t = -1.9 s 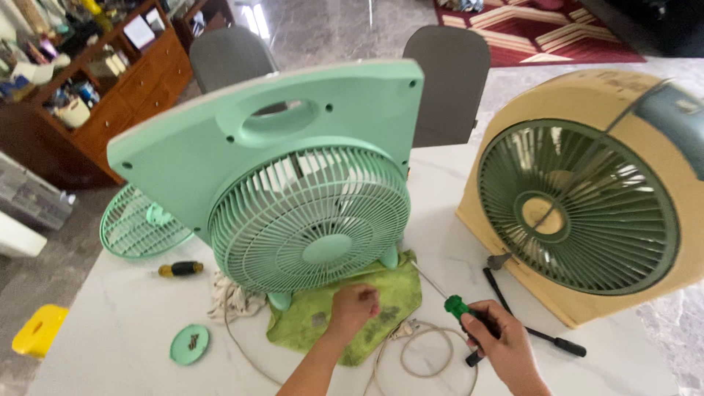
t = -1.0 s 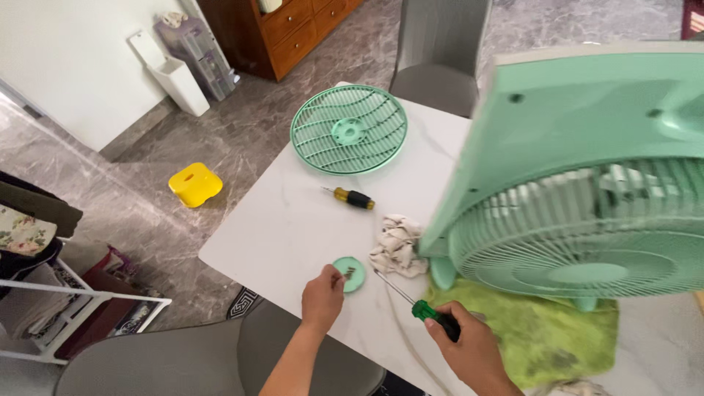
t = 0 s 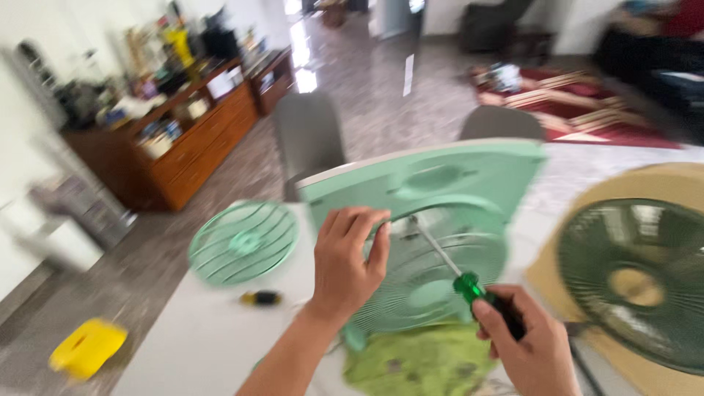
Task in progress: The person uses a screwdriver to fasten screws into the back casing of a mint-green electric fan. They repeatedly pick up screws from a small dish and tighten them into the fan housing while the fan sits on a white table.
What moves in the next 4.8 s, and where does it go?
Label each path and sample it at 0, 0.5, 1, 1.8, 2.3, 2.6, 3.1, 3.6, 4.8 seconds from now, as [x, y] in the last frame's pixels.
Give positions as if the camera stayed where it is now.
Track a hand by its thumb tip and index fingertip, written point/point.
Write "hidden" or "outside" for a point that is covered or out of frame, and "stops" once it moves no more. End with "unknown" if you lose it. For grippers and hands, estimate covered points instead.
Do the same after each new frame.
green and black screwdriver: [468, 285] [560, 221] [552, 206] [539, 199] [540, 199] [541, 199] [547, 198] [529, 184] [540, 186]
mint-green electric fan: [424, 236] [424, 236] [406, 236] [401, 235] [399, 234] [398, 236] [391, 233] [380, 219] [383, 233]
left hand: [385, 228]/[386, 216] [494, 175]/[489, 136] [496, 173]/[485, 150] [495, 174]/[487, 149] [494, 174]/[485, 148] [492, 174]/[484, 147] [493, 185]/[478, 140] [472, 166]/[456, 130] [492, 181]/[477, 139]
right hand: [479, 304]/[483, 301] [565, 231]/[576, 235] [553, 216]/[566, 224] [538, 209]/[556, 220] [543, 211]/[561, 214] [535, 201]/[557, 206] [555, 205]/[559, 221] [537, 192]/[540, 203] [552, 198]/[557, 204]

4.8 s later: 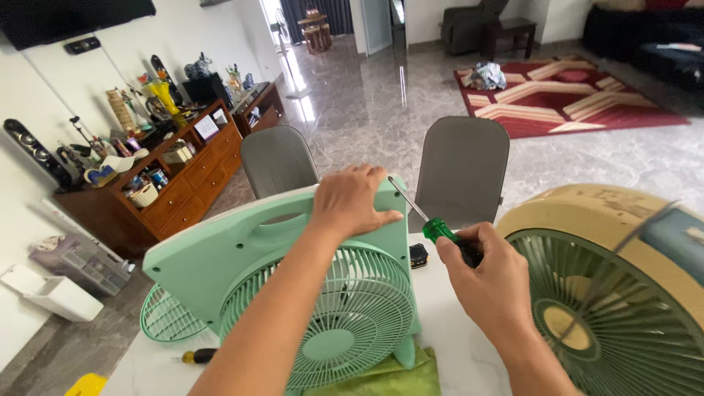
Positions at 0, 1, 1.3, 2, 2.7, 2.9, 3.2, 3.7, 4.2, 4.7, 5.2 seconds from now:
green and black screwdriver: [435, 229] outside outside outside [360, 361] [419, 352] [481, 349] [473, 324] [458, 282] [455, 273] [445, 257]
small metal screw: hidden hidden hidden hidden [265, 304] [334, 281] [395, 266] [412, 246] [415, 206] [413, 204] hidden
left hand: [399, 220]/[381, 175] outside outside outside [253, 304]/[262, 295] [321, 283]/[330, 275] [385, 265]/[391, 258] [405, 244]/[413, 245] [395, 202]/[389, 176] [404, 211]/[391, 183] [404, 211]/[390, 185]
right hand: [444, 243]/[458, 248] outside outside outside [369, 385]/[387, 366] [429, 379]/[451, 360] [487, 375]/[512, 353] [477, 344]/[498, 335] [458, 299]/[482, 302] [456, 291]/[481, 290] [444, 273]/[471, 273]

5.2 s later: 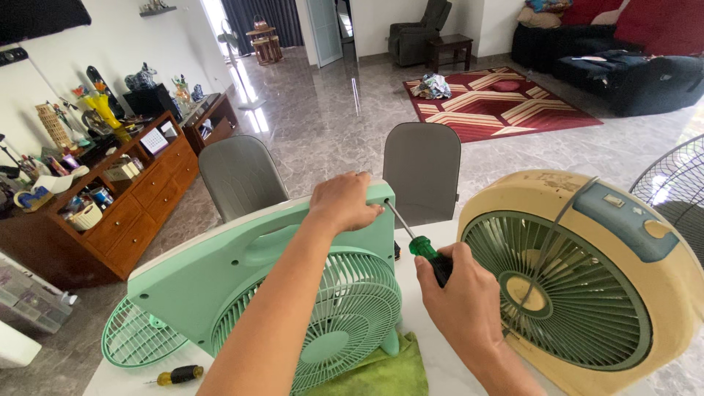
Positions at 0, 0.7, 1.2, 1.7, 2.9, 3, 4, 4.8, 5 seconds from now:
right hand: [421, 260]/[442, 258] [412, 256]/[440, 260] [413, 251]/[440, 253] [424, 254]/[445, 241] [424, 237]/[432, 264] [405, 249]/[435, 252] [443, 235]/[430, 260] [420, 255]/[447, 244] [428, 262]/[445, 248]

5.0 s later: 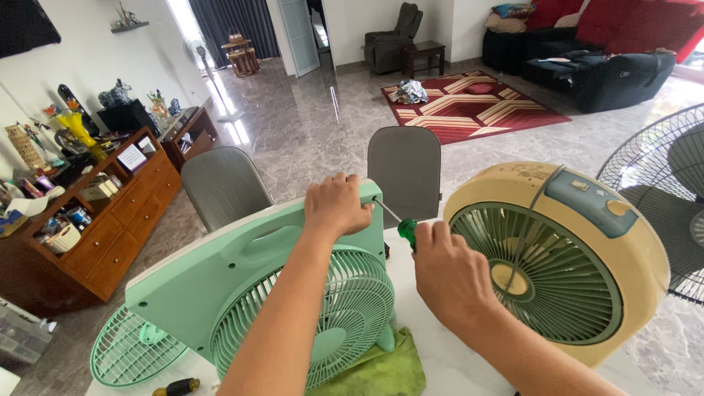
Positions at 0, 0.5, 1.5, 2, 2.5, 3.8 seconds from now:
green and black screwdriver: [407, 229] [409, 230] [410, 228] [405, 230] [404, 234] outside
mint-green electric fan: [292, 287] [292, 288] [292, 288] [291, 287] [292, 288] [307, 281]
left hand: [369, 208]/[352, 185] [370, 208]/[353, 185] [368, 208]/[352, 186] [368, 208]/[353, 184] [369, 207]/[354, 184] outside
right hand: [418, 255]/[433, 241] [407, 259]/[432, 236] [432, 221]/[419, 243] [417, 234]/[420, 251] [401, 250]/[427, 238] outside

